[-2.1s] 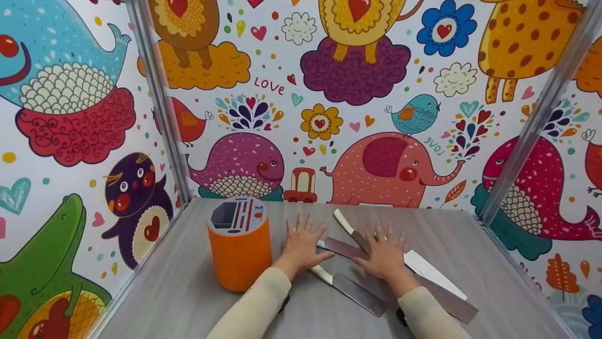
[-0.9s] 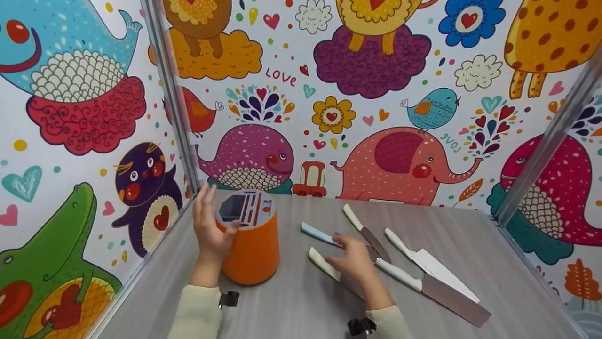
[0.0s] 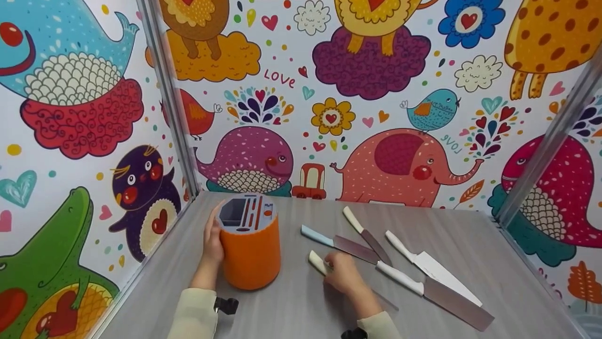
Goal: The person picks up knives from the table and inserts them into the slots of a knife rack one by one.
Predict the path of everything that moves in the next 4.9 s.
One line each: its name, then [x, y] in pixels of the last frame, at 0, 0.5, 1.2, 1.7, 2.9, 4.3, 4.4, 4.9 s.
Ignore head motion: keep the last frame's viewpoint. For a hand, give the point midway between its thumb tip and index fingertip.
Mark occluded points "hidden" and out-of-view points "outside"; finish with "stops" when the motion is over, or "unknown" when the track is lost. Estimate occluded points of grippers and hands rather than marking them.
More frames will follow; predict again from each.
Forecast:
orange knife rack: [251, 244] [264, 246] [265, 247] [266, 247] [258, 249] stops
broad knife with pale cream handle: [345, 281] [344, 280] [341, 263] [347, 258] [331, 243] [298, 255] [297, 253] [292, 240]
left hand: [220, 213] [235, 216] [236, 218] [235, 219] [231, 210] [305, 235] [302, 233] [290, 213]
right hand: [325, 274] [329, 273] [330, 261] [338, 247] [334, 235] [295, 253] [299, 251] [328, 234]

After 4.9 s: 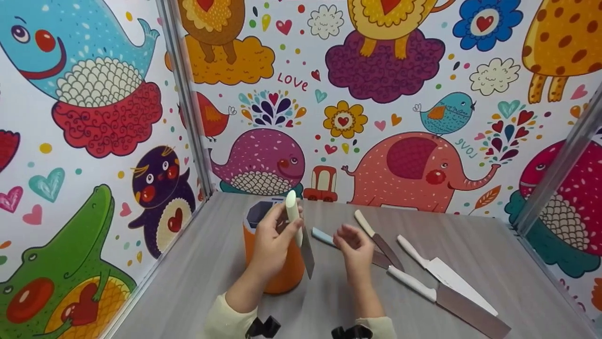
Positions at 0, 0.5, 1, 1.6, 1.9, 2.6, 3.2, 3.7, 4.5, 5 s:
broad knife with pale cream handle: [301, 237] [287, 199] [268, 184] [259, 175] [258, 176] [256, 178] [263, 185] [266, 189] stops
left hand: [301, 213] [285, 174] [258, 153] [251, 144] [250, 148] [249, 151] [261, 162] [268, 173] [271, 184] [272, 184]
right hand: [338, 236] [304, 249] [290, 248] stops

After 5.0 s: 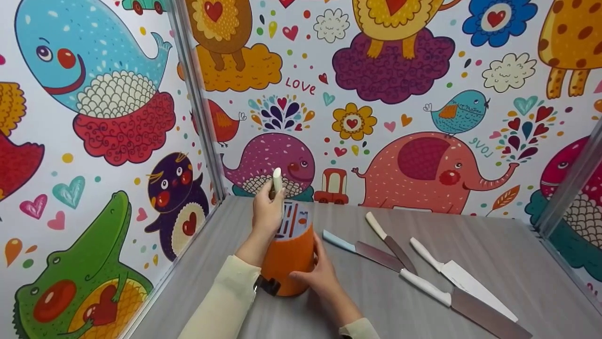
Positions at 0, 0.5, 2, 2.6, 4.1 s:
left hand: [281, 188] [275, 186] [266, 232] [271, 236] [271, 234]
right hand: [300, 251] [300, 252] [300, 251] [301, 252] [382, 252]

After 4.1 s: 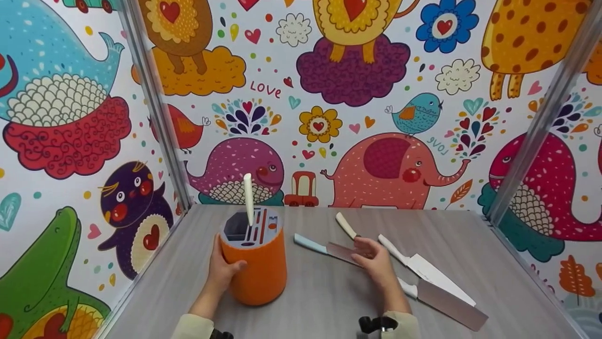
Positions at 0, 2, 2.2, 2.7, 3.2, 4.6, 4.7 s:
steel cleaver with white handle: [429, 295] [431, 295] [429, 294] [418, 282] [398, 268] [359, 260] [357, 260]
right hand: [352, 251] [386, 282] [384, 275] [380, 259] [376, 249] [362, 232] [359, 232]

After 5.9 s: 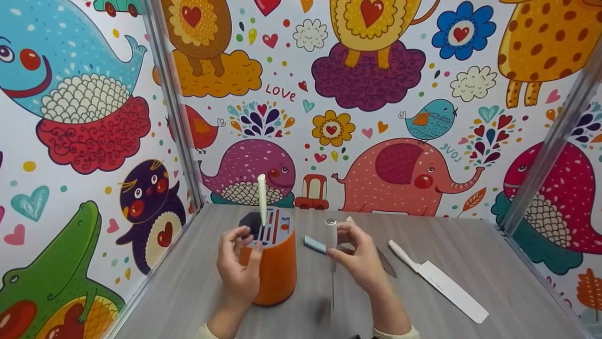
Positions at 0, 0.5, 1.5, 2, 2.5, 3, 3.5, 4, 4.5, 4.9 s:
steel cleaver with white handle: [333, 268] [311, 275] [295, 278] [291, 278] [280, 272] [274, 270] [269, 263] [263, 252] [260, 229] [261, 216]
left hand: [252, 239] [287, 248] [297, 254] [291, 250] [277, 244] [266, 242] [256, 242] [247, 233] [242, 210] [245, 199]
right hand: [328, 244] [304, 251] [287, 258] [289, 258] [307, 247] [295, 264] [287, 266] stops

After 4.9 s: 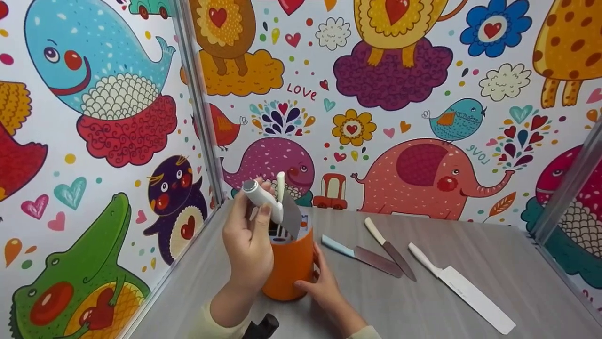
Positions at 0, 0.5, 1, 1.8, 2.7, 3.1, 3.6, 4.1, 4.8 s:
orange knife rack: [287, 255] [290, 255] [292, 255] [294, 253] [298, 252] stops
steel cleaver with white handle: [280, 212] [282, 206] [283, 200] [285, 196] [287, 200] [289, 202] [291, 201] stops
left hand: [265, 195] [273, 191] [274, 182] [276, 178] [279, 183] [283, 186] [288, 191] [290, 193] [294, 191]

